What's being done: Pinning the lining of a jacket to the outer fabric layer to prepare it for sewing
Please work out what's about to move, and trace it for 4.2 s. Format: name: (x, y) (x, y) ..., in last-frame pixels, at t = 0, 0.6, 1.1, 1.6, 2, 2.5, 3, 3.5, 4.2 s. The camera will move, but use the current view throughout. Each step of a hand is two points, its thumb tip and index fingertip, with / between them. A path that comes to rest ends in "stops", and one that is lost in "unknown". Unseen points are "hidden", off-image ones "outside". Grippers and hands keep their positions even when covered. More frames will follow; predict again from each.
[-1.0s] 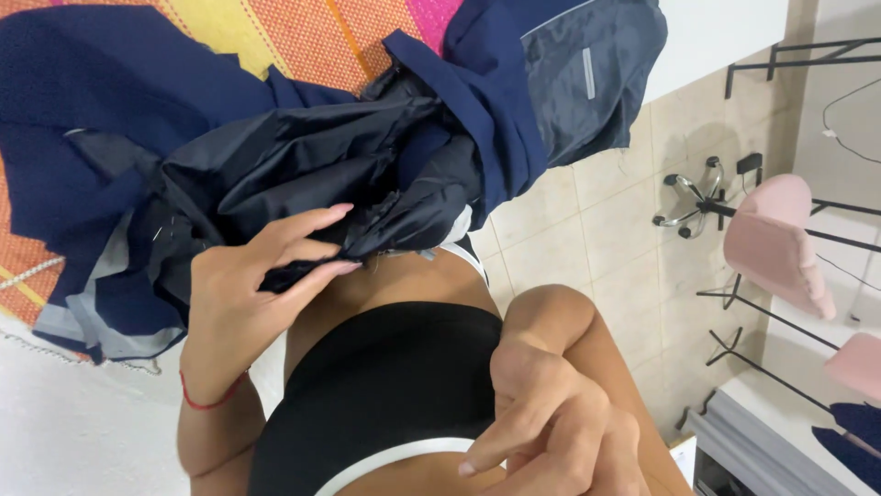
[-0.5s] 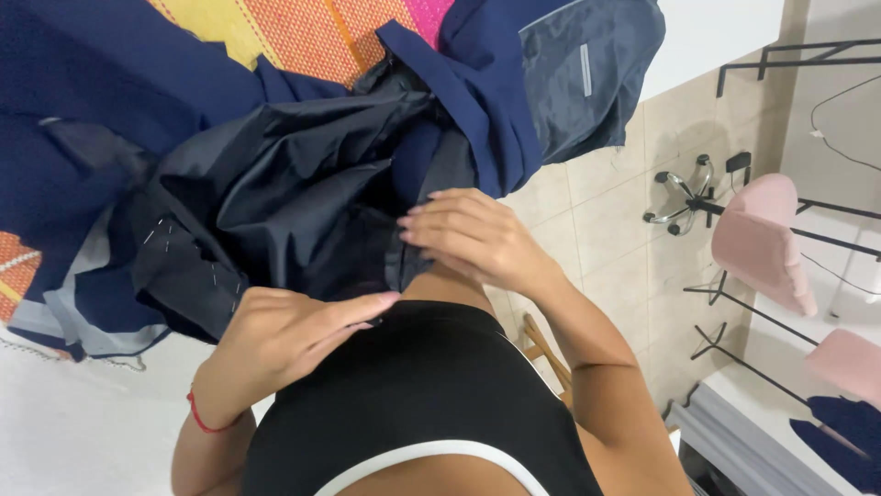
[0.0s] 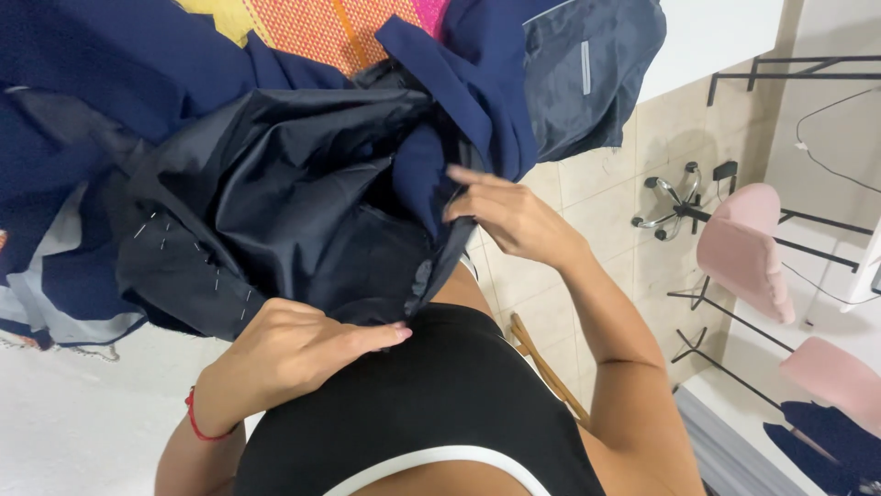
navy jacket with dark gray lining: (310, 179) (308, 167) (303, 172) (304, 172) (336, 169) (283, 144) (267, 153) (262, 154) (277, 160)
left hand: (358, 333)/(397, 329) (329, 335)/(355, 331) (344, 343)/(375, 338) (293, 364)/(341, 350) (189, 446)/(198, 386) (256, 229)/(288, 225) (241, 280)/(285, 275) (250, 293)/(263, 304) (188, 252)/(182, 285)
right hand: (472, 206)/(446, 212) (461, 193)/(440, 204) (410, 154)/(388, 144) (445, 142)/(429, 88) (498, 150)/(651, 73) (424, 158)/(411, 147) (341, 157)/(327, 99) (329, 258)/(284, 187) (415, 171)/(347, 140)

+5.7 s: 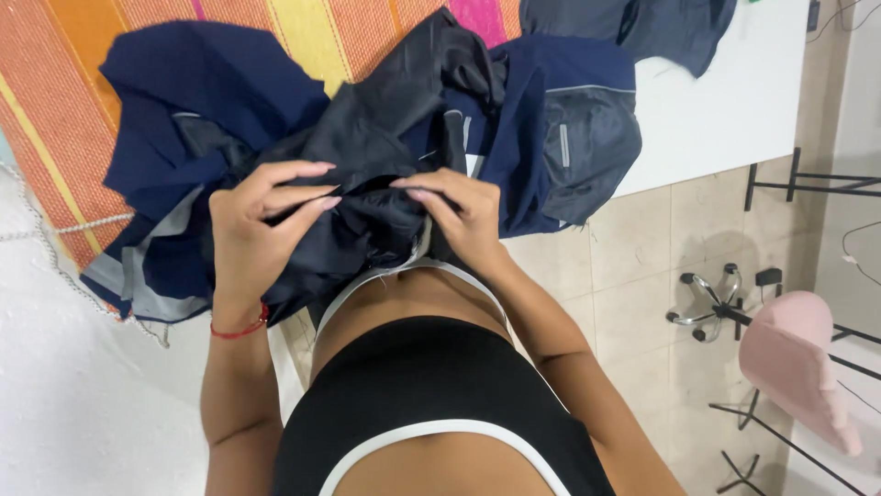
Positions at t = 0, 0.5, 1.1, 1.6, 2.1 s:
navy jacket with dark gray lining: (361, 163) (344, 157) (327, 166) (327, 166) (316, 170)
left hand: (336, 199)/(331, 170) (346, 226)/(342, 185) (343, 241)/(341, 214) (348, 260)/(312, 256) (345, 283)/(347, 272)
right hand: (405, 192)/(393, 182) (363, 224)/(366, 216) (367, 234)/(380, 224) (373, 241)/(390, 233) (375, 262)/(369, 247)

